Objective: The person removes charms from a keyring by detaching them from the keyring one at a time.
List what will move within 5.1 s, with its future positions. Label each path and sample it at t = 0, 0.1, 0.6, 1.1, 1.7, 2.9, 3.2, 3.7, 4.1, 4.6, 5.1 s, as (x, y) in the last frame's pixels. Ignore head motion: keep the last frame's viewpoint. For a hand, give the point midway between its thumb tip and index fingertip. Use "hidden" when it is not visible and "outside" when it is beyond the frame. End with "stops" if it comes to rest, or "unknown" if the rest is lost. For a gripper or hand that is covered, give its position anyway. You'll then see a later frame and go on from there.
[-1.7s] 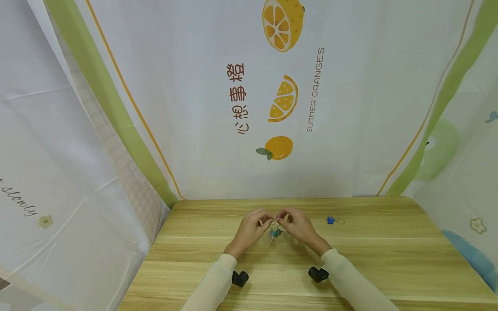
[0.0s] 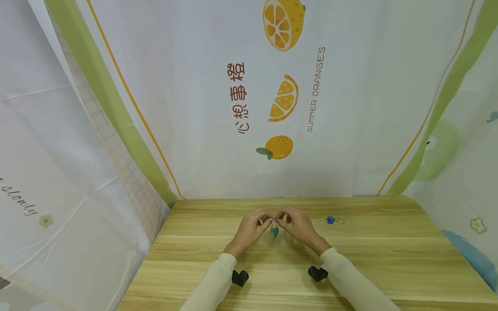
dark green charm with ring: (275, 231) (275, 231) (276, 231) (275, 231) (275, 231) (275, 227) (276, 226) (278, 224) (280, 225) (293, 222) (308, 218)
right hand: (272, 221) (272, 221) (274, 223) (275, 224) (274, 224) (272, 217) (273, 216) (274, 216) (278, 215) (290, 213) (307, 207)

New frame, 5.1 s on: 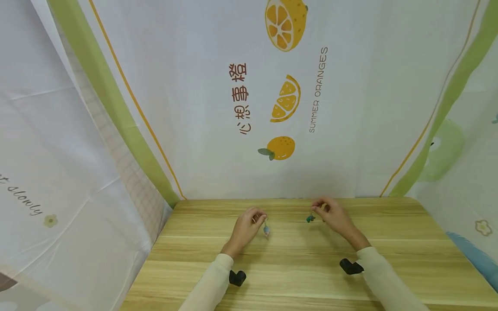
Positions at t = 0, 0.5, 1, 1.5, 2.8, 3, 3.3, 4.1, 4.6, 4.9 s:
dark green charm with ring: (310, 219) (323, 213) (327, 210) (328, 210) (337, 211) stops
right hand: (309, 208) (322, 203) (326, 200) (328, 201) (348, 208) (351, 210) (352, 212) (340, 207) (291, 211) (274, 221)

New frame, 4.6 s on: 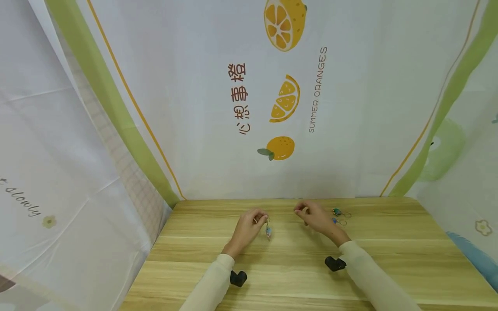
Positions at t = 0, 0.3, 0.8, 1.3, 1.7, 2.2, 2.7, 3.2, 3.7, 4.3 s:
right hand: (291, 212) (273, 222) (267, 226) (270, 223) stops

